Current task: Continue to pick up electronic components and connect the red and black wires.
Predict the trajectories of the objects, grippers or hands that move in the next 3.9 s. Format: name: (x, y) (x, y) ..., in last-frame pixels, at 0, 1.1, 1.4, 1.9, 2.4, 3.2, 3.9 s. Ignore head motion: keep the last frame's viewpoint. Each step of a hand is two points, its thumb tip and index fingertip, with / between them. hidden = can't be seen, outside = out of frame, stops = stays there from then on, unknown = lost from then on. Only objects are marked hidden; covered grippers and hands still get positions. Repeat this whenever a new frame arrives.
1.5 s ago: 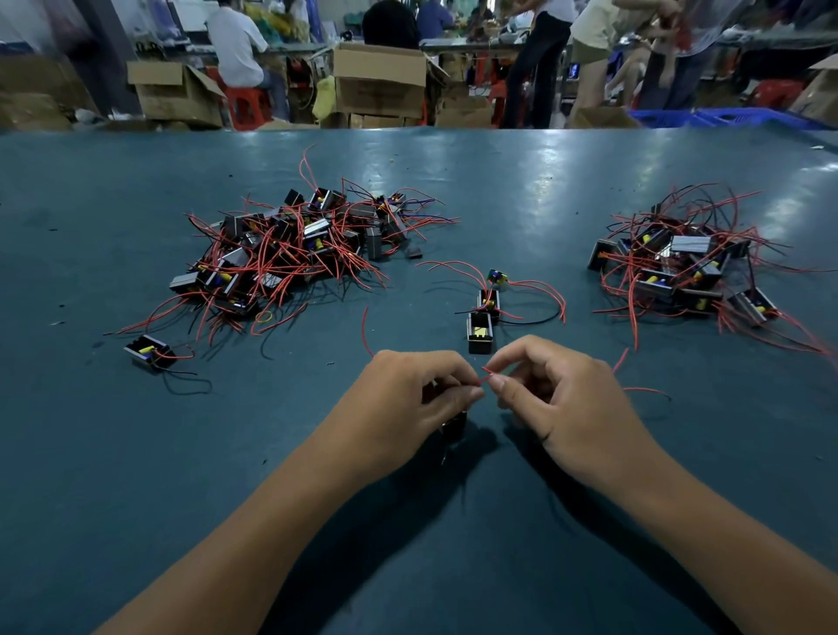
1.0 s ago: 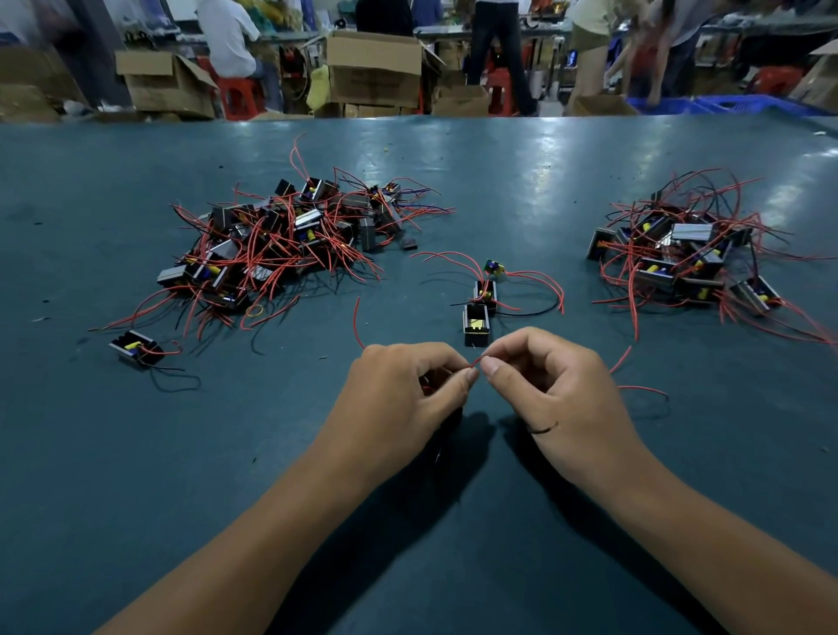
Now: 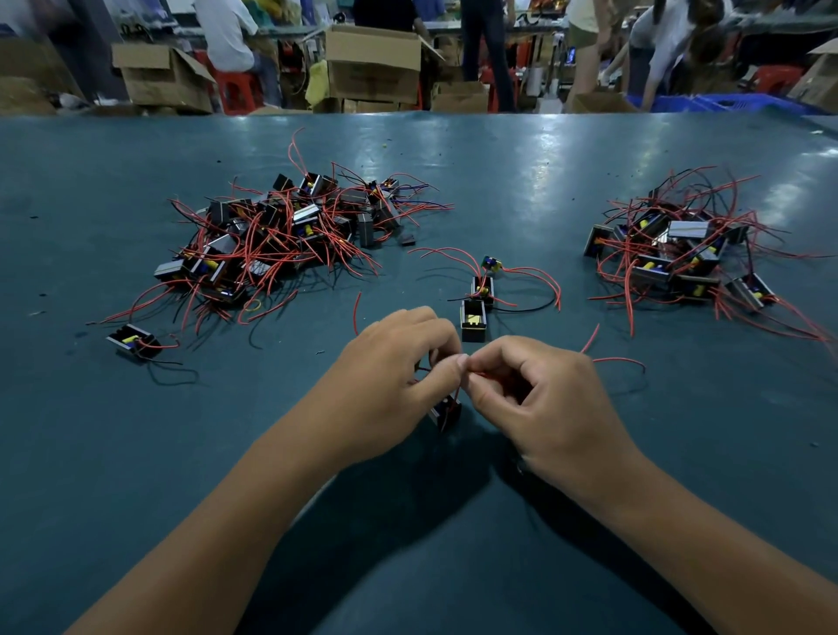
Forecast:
left hand: (465, 354)/(453, 373) (464, 381)/(458, 379) (460, 371)/(451, 389) (456, 358)/(449, 377) (463, 376)/(463, 370) (461, 374)/(454, 393) (467, 362)/(458, 374)
right hand: (465, 379)/(465, 384) (463, 384)/(466, 387) (463, 385)/(460, 385) (466, 378)/(466, 383) (464, 382)/(467, 386) (463, 390)/(463, 393) (480, 350)/(477, 352)

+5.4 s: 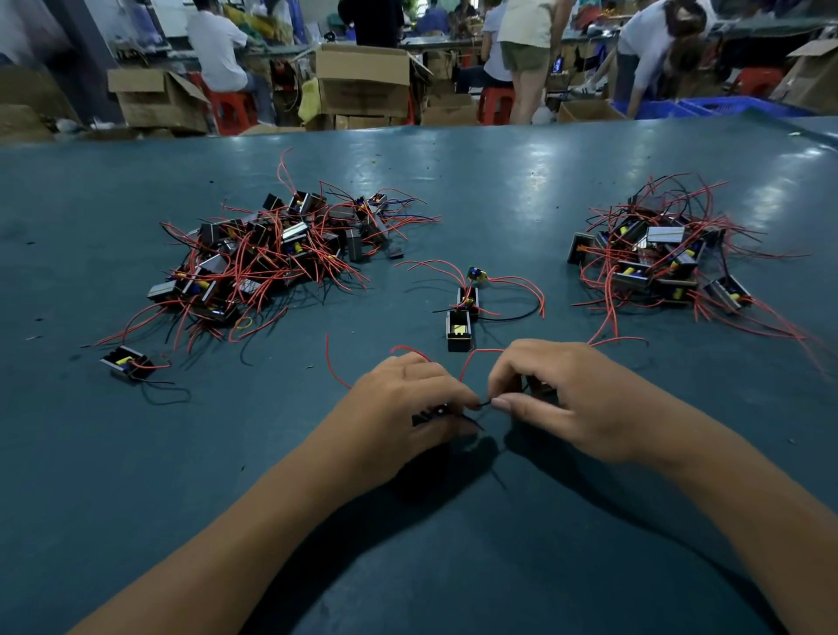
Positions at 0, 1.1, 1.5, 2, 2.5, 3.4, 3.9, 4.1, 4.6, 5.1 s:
black module with red and black wires: (432, 416) (442, 432) (439, 434) (438, 445) (434, 450) (430, 455) (448, 494) (448, 497) (457, 478) (466, 484)
left hand: (471, 422)/(473, 400) (467, 368)/(470, 378) (462, 372)/(469, 381) (460, 363)/(459, 364) (448, 373)/(445, 379) (431, 372)/(447, 365) (445, 375)/(453, 379) (444, 381)/(447, 389) (449, 386)/(439, 404) (446, 390)/(452, 379)
right hand: (493, 400)/(494, 398) (467, 366)/(466, 369) (461, 368)/(464, 369) (461, 376)/(463, 380) (459, 384)/(456, 384) (455, 385)/(461, 388) (458, 407)/(461, 412) (458, 412)/(461, 418) (452, 401)/(449, 403) (457, 396)/(460, 399)

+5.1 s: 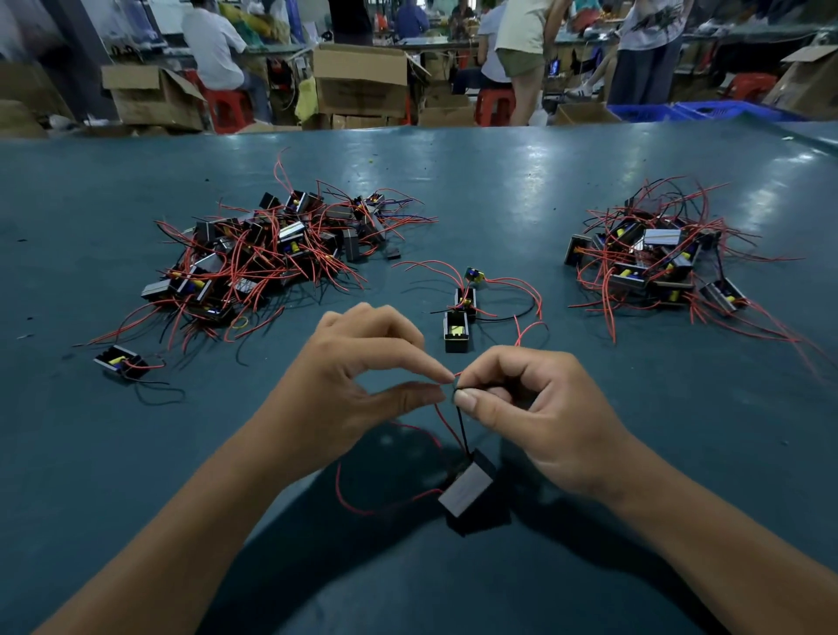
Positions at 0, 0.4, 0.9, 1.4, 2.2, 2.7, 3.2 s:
black module with red and black wires: (466, 487) (474, 496) (477, 483) (493, 469) (438, 431) (453, 364) (521, 330)
black module with red and black wires: hidden hidden hidden hidden (487, 400) (507, 375) (552, 364)
left hand: (446, 392)/(452, 381) (452, 399)/(449, 400) (452, 394)/(445, 414) (474, 415)/(469, 400) (427, 417)/(409, 355) (456, 376)/(429, 337) (486, 395)/(464, 307)
right hand: (457, 398)/(460, 402) (453, 421)/(456, 419) (452, 409)/(452, 411) (465, 378)/(468, 389) (484, 416)/(460, 367) (488, 356)/(496, 350) (521, 315)/(522, 319)

